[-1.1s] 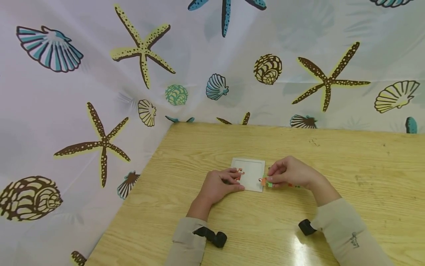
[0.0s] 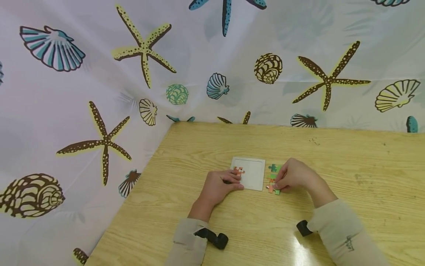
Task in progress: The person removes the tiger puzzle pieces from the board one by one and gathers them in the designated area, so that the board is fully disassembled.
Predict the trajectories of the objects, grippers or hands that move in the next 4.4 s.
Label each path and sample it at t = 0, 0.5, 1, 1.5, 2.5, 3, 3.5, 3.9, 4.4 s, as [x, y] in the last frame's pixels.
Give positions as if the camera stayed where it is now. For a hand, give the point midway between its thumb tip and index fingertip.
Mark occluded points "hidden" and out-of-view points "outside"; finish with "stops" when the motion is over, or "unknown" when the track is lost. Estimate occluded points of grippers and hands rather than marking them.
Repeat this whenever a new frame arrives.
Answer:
orange and white tiger puzzle piece: [238, 171] [238, 171] [238, 171] [238, 171] [238, 170] [239, 168] [244, 170] [250, 169] [258, 172]
right hand: [258, 181] [259, 182] [249, 170] [243, 169] [229, 165] [228, 163] [233, 164] [239, 163] [246, 166]

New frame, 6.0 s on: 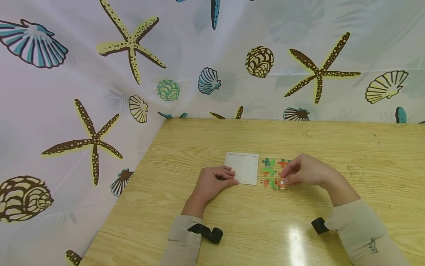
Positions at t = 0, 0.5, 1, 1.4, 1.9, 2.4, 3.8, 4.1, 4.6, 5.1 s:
right hand: [265, 176] [269, 178] [271, 180] [271, 179] [260, 173] [244, 175] [220, 168] stops

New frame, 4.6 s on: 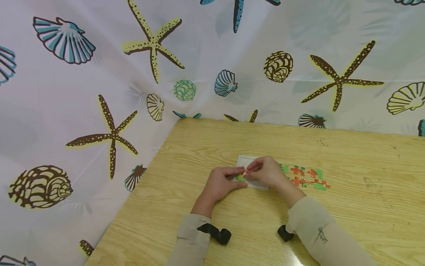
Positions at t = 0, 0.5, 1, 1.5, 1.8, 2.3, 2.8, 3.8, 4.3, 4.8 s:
light green corner puzzle piece: [242, 177] [242, 176] [245, 176] [252, 176] [257, 175] [265, 177] [274, 178] [298, 186] [309, 190] [319, 196]
right hand: [232, 169] [231, 168] [234, 168] [240, 168] [245, 168] [251, 169] [261, 170] [282, 179] [292, 183] [301, 186]

